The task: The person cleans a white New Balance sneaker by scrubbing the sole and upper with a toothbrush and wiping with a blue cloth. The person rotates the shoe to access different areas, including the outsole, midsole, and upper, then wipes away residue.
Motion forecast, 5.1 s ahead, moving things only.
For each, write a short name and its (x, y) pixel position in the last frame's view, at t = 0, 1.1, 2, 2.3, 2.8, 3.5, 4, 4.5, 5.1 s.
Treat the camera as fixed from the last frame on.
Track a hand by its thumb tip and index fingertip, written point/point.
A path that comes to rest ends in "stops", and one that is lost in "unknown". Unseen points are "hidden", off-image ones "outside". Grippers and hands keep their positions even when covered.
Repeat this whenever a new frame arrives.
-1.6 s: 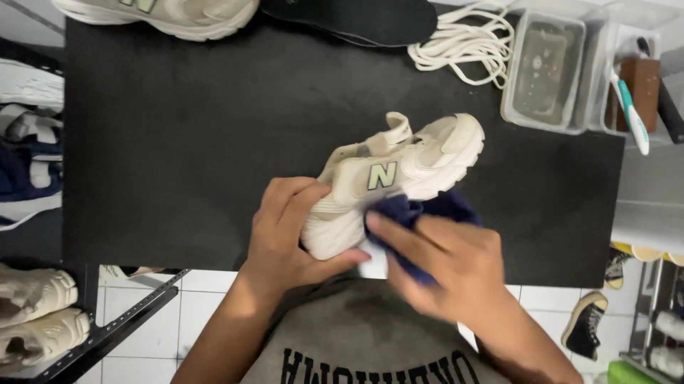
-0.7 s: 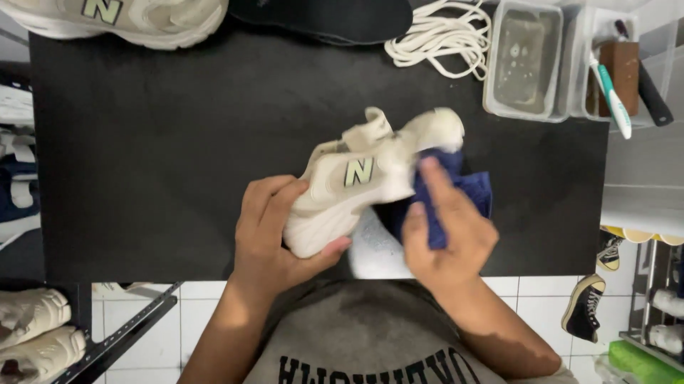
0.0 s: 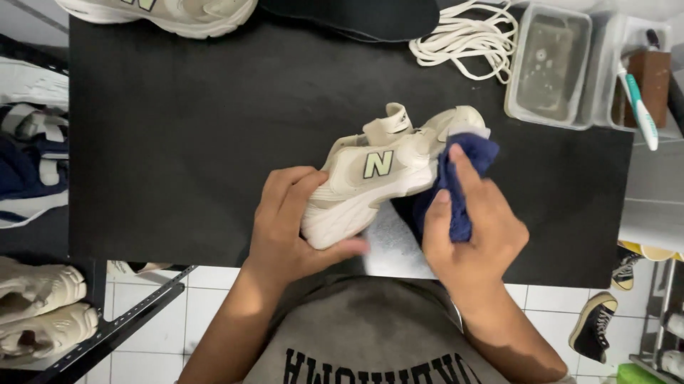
white New Balance sneaker: (385, 173) (390, 171) (390, 161) (386, 159) (353, 174) (282, 135) (353, 171) (338, 148) (346, 152)
blue cloth: (457, 183) (503, 163) (400, 239) (463, 242) (524, 197) (393, 225) (583, 191) (574, 197) (592, 202)
left hand: (371, 248)/(324, 178) (369, 238)/(329, 181) (364, 278)/(326, 177) (363, 235)/(323, 173) (316, 238)/(290, 193) (290, 214)/(225, 177) (305, 218)/(266, 146) (413, 242)/(312, 170) (364, 237)/(315, 175)
right hand: (448, 190)/(456, 154) (483, 172)/(472, 143) (372, 262)/(342, 243) (445, 224)/(431, 200) (479, 252)/(492, 195) (351, 270)/(339, 237) (538, 198)/(554, 177) (512, 204)/(573, 183) (544, 208)/(604, 178)

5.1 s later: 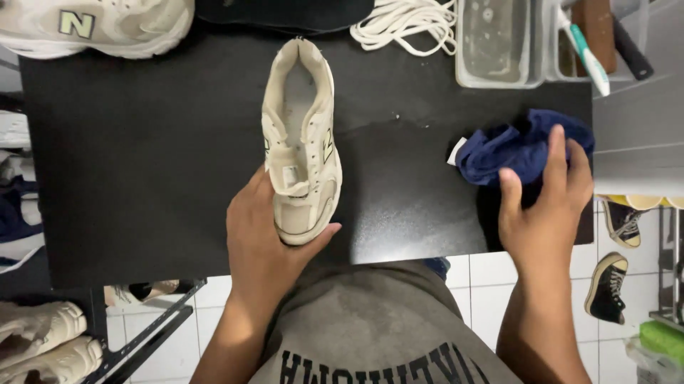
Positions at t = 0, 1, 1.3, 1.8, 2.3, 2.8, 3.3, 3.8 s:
white New Balance sneaker: (301, 144) (327, 163) (324, 160) stops
blue cloth: (518, 149) (513, 123) stops
white and teal toothbrush: (582, 51) (589, 59) (593, 75) (509, 87) (510, 84) (501, 99) (501, 97) (387, 184)
left hand: (335, 225)/(273, 171) (286, 233)/(269, 173) stops
right hand: (508, 171)/(560, 132) (630, 110)/(619, 76) (626, 104)/(622, 117) (534, 115)/(531, 114) (540, 108)/(538, 119) (527, 136)/(521, 133) (518, 144)/(513, 128) (413, 215)/(408, 197)

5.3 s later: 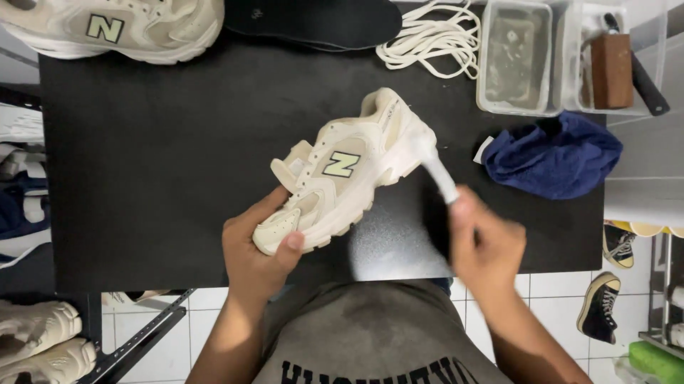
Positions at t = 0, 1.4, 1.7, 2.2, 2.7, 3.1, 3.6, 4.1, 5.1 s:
white and teal toothbrush: (441, 177) (393, 215) (402, 208) (340, 257) (338, 270) (407, 202) (445, 164) (451, 151) (338, 251)
left hand: (304, 239)/(288, 191) (299, 233)/(291, 186) (302, 230)/(301, 189) (283, 292)/(298, 186) (286, 293)/(299, 190) (316, 242)/(304, 190) (318, 240)/(299, 193) (316, 240)/(297, 192) (289, 276)/(300, 186)
right hand: (458, 211)/(449, 202) (417, 242)/(409, 228) (429, 229)/(415, 221) (385, 276)/(370, 259) (378, 288)/(367, 275) (432, 231)/(427, 216) (466, 193)/(450, 185) (470, 182)/(454, 174) (381, 274)/(370, 260)

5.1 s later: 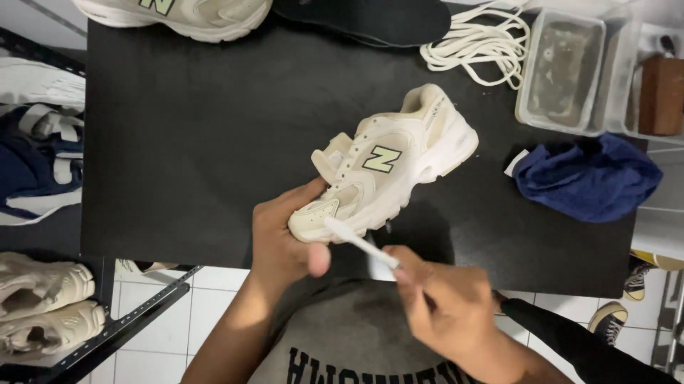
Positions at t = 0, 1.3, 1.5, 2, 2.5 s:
white and teal toothbrush: (366, 246) (438, 203) (438, 213) (667, 139) (638, 113)
left hand: (319, 265)/(332, 178) (331, 220)/(333, 185) (332, 221)/(333, 188) (331, 223)/(333, 188) (331, 224)/(335, 197)
right hand: (404, 275)/(395, 259) (457, 239)/(461, 219) (457, 242)/(451, 221) (679, 158)/(679, 159) (586, 174)/(628, 186)

